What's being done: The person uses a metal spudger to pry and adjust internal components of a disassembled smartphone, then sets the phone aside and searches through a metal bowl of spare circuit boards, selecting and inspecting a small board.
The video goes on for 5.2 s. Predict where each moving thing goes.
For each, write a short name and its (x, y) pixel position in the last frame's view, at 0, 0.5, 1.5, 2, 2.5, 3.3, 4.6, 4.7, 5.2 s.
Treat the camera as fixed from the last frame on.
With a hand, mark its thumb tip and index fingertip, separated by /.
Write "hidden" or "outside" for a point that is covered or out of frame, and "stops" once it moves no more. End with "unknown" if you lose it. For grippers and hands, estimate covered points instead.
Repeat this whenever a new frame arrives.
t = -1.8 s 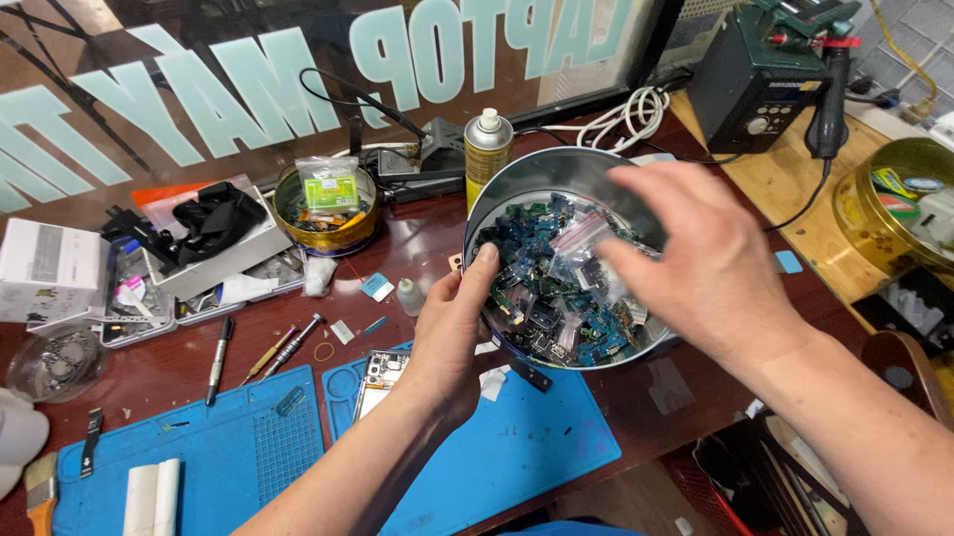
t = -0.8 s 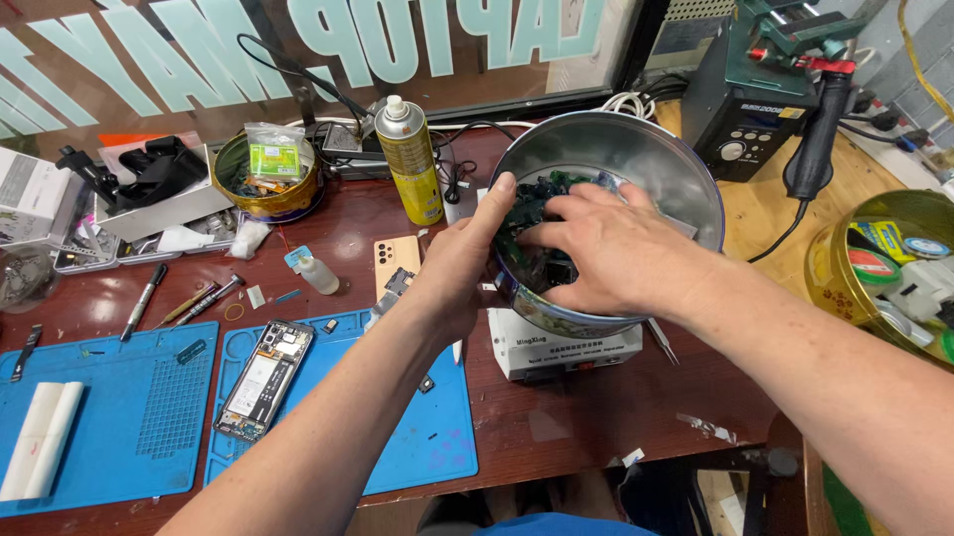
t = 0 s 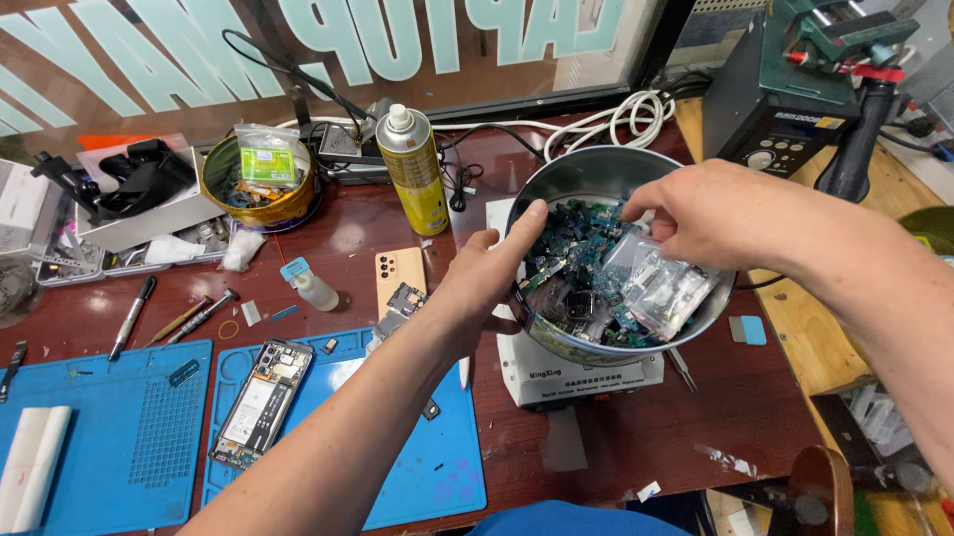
clear parts bag with white label: (638, 261) (637, 219) (668, 146) (628, 207) hidden hidden hidden hidden hidden
clear zip bag with dark parts: (656, 283) (599, 234) (560, 211) (580, 213) hidden hidden hidden hidden hidden
clear zip bag with red seal: (671, 301) (671, 301) (671, 301) (671, 301) (634, 294) (655, 290) (646, 225) (604, 192) (604, 192)
small clear parts bag: hidden hidden hidden hidden hidden hidden (621, 284) (621, 284) (644, 265)
left hand: (536, 211)/(519, 244) (601, 220)/(585, 178) (559, 231)/(558, 215) (600, 201)/(601, 211) (576, 182)/(574, 180) (611, 284)/(598, 245) (577, 202)/(577, 143) (576, 197)/(581, 162) (612, 284)/(612, 261)
right hand: (669, 255)/(632, 217) (646, 191)/(614, 163) (722, 121)/(702, 153) (657, 178)/(651, 197) (655, 289)/(649, 259) (635, 209)/(638, 192) (652, 191)/(643, 168) (657, 195)/(652, 179) (665, 205)/(648, 184)

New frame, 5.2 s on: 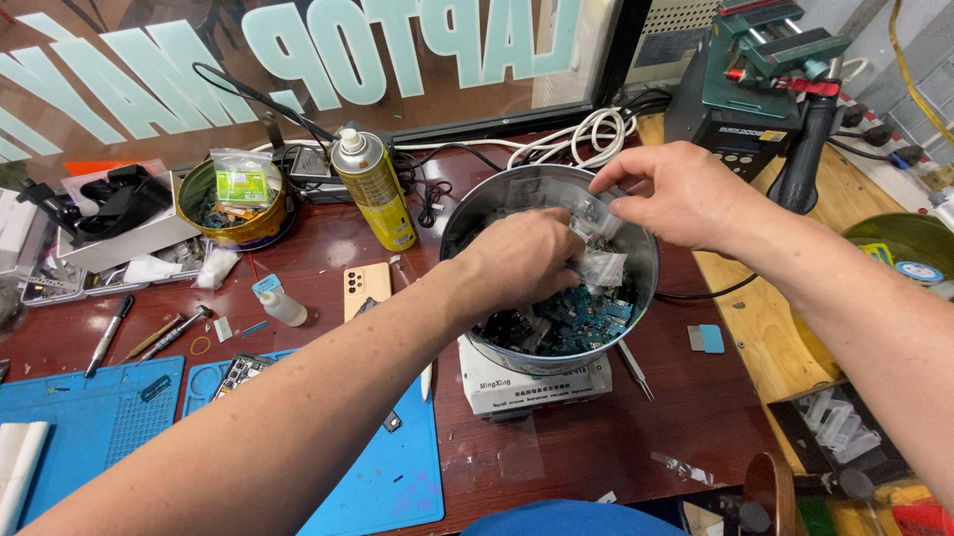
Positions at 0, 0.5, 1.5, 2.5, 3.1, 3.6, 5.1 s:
clear zip bag with red seal: (544, 198) (544, 198) (544, 198) (548, 225) (513, 243) (513, 243) (526, 228)
left hand: (569, 287)/(569, 265) (561, 288)/(577, 251) (581, 291)/(601, 252) (530, 239)/(555, 205) (475, 222)/(474, 172) (485, 232)/(485, 207) (513, 194)/(516, 145)
right hand: (615, 210)/(599, 190) (614, 201)/(599, 189) (616, 202)/(599, 190) (612, 203)/(595, 188) (540, 310)/(529, 290) (540, 321)/(524, 302) (581, 204)/(583, 193)

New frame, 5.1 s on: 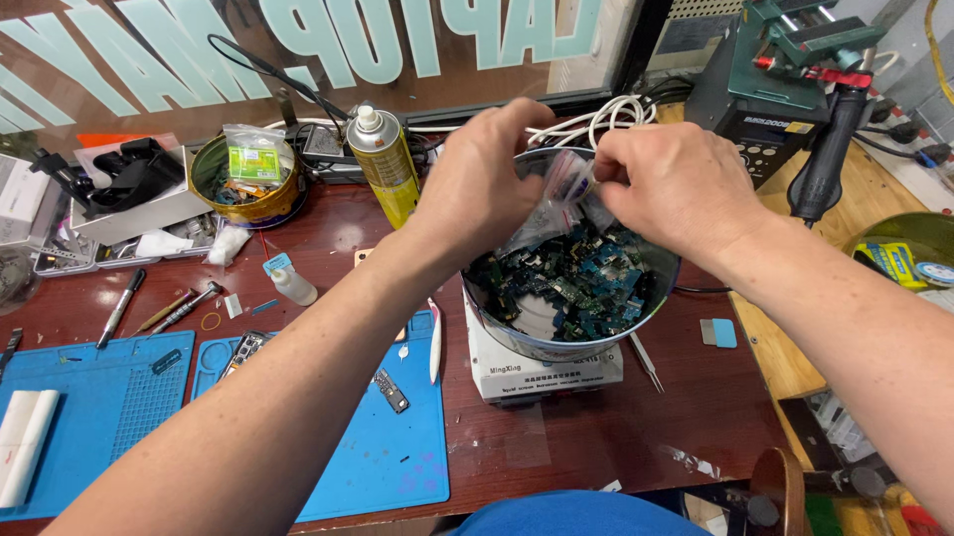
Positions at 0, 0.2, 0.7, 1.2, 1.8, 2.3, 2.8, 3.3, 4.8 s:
clear parts bag with white label: (599, 208) (604, 230) (606, 209) stops
left hand: (534, 173)/(541, 122) (487, 169)/(489, 146) (490, 187)/(490, 174) (492, 189)/(494, 177) (492, 189)/(495, 176) (490, 189)/(494, 176) (495, 187)/(498, 176) (571, 259)/(596, 253) (575, 341)/(568, 310)
right hand: (604, 186)/(606, 175) (594, 201)/(605, 183) (546, 269)/(542, 257) (538, 282)/(538, 274) (546, 304)/(557, 282) (541, 322)/(528, 290) (609, 344)/(574, 305) (605, 189)/(605, 188) (634, 200)/(640, 167)

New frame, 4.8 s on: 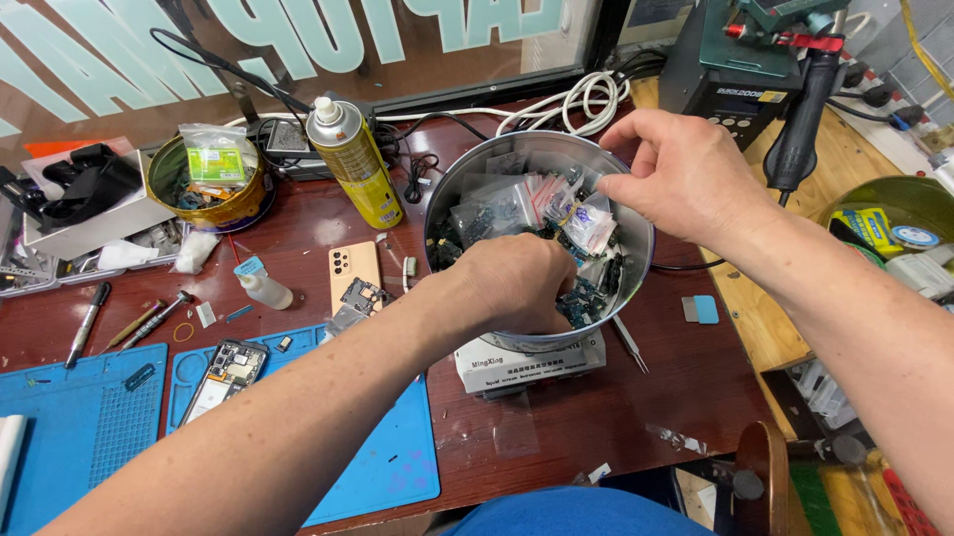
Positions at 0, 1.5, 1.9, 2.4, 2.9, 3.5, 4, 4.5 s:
small blue circuit board: hidden hidden hidden (531, 213) (540, 191) (522, 197) (527, 186) (537, 217)
clear zip bag with red seal: (499, 207) (517, 189) (515, 186) hidden hidden hidden hidden hidden
left hand: (554, 332)/(546, 300) (538, 247)/(547, 240) (524, 251)/(525, 238) (539, 229)/(521, 205) (528, 205)/(526, 180) (515, 204)/(518, 189) (501, 190)/(515, 180) (523, 220)/(496, 179)
right hand: (605, 185)/(609, 151) (612, 198)/(604, 184) (606, 212)/(601, 194) (588, 188)/(567, 171) (568, 192)/(548, 176) (563, 208)/(536, 176) (557, 199)/(548, 185) (549, 196)/(519, 146)

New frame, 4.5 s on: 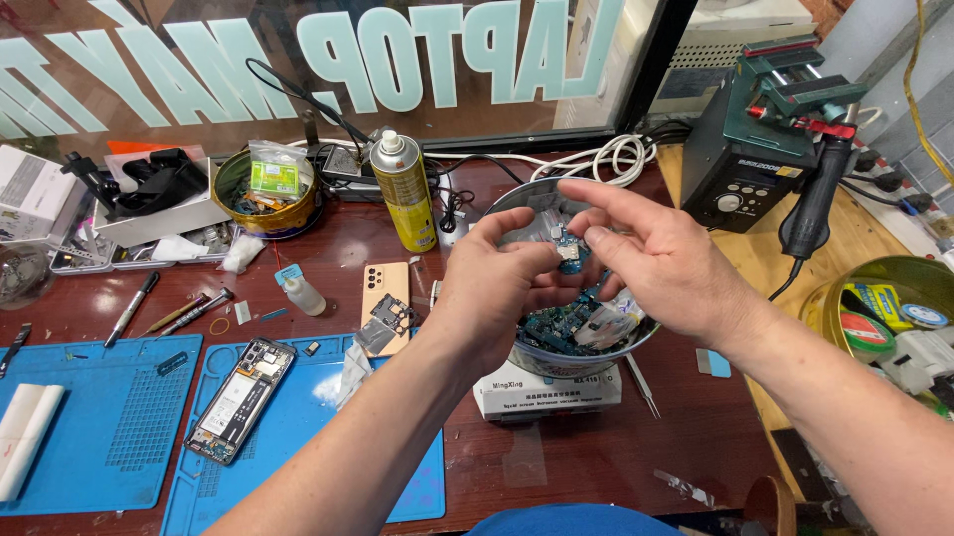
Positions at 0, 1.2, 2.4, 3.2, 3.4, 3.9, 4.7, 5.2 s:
small blue circuit board: (569, 250) (570, 244) (564, 233) stops
left hand: (558, 252)/(533, 213) (558, 252)/(553, 241) (557, 252)/(553, 241) (546, 248)/(538, 220) (548, 245)/(538, 222) (555, 253)/(546, 235) (558, 253)/(539, 228) (552, 250)/(529, 225)
right hand: (585, 232)/(561, 187) (592, 231)/(582, 214) (579, 242)/(563, 205) (588, 236)/(573, 215) stops

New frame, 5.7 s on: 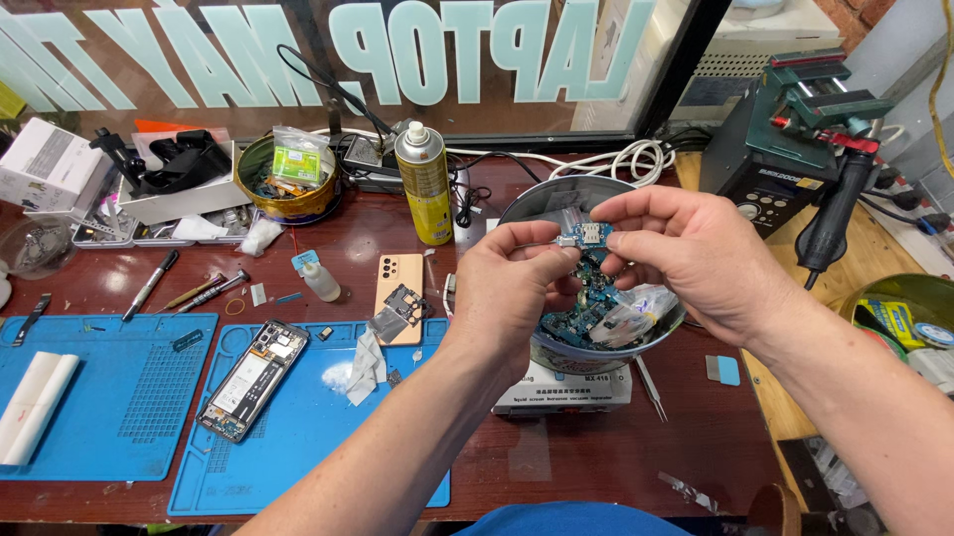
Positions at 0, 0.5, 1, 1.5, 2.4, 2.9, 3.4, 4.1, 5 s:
small blue circuit board: (586, 235) (585, 236) (579, 233) (578, 230) (575, 229) (564, 223) (572, 227) (583, 231) (575, 224)
left hand: (573, 253)/(556, 235) (576, 254)/(551, 229) (573, 253)/(554, 233) (562, 240)/(553, 232) (561, 248)/(551, 229) (551, 237)/(544, 227) (557, 237)/(556, 228) (566, 241)/(568, 231) (554, 234)/(552, 222)
right hand: (616, 237)/(597, 219) (615, 235)/(596, 219) (610, 233)/(591, 220) (610, 235)/(591, 212) (607, 231)/(589, 215) (595, 223)/(577, 209) (603, 229)/(585, 218) (616, 234)/(596, 222) (617, 224)/(597, 211)

